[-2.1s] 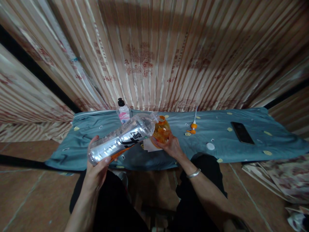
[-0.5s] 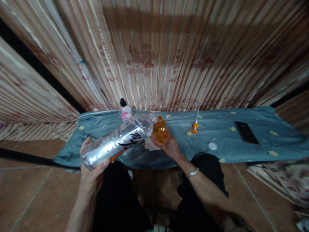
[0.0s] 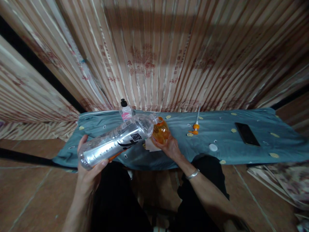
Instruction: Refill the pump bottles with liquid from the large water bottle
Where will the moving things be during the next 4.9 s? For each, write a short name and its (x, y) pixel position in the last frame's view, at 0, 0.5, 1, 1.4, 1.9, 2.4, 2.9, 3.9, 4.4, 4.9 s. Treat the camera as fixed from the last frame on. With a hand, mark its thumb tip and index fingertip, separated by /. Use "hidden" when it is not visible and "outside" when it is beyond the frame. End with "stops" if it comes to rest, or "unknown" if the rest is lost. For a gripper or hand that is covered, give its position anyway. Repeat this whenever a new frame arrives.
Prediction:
large clear water bottle with silver label: (117, 142) (116, 141) (116, 141) (117, 140) (121, 133) (127, 127) (125, 130) stops
orange soap bottle: (161, 131) (161, 131) (161, 131) (161, 130) (163, 128) (166, 125) stops
left hand: (109, 160)/(87, 135) (109, 159)/(85, 133) (108, 159)/(85, 133) (109, 158)/(86, 132) (113, 150)/(92, 126) (118, 142)/(99, 118) (117, 145)/(99, 123) (117, 142)/(105, 127) (117, 142)/(104, 127) (118, 142)/(102, 124)
right hand: (155, 141)/(161, 129) (154, 141)/(161, 129) (154, 141)/(161, 129) (155, 141)/(161, 130) (156, 138)/(163, 127) (158, 136)/(166, 126) stops

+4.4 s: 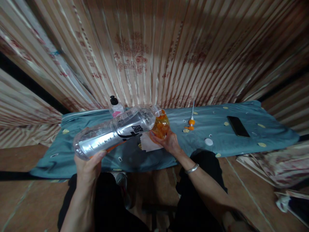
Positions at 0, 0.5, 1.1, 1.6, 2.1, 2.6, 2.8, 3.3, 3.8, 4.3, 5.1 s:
left hand: (107, 149)/(90, 132) (109, 149)/(88, 129) stops

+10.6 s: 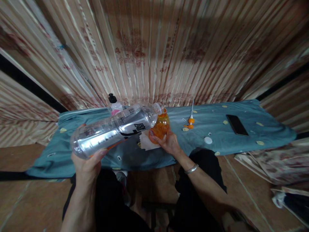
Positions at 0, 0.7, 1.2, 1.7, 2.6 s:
left hand: (109, 149)/(83, 126) (109, 148)/(84, 127) (109, 148)/(85, 126) (109, 148)/(84, 127) (108, 149)/(90, 134)
right hand: (152, 136)/(161, 123) (203, 143)/(190, 142) unknown

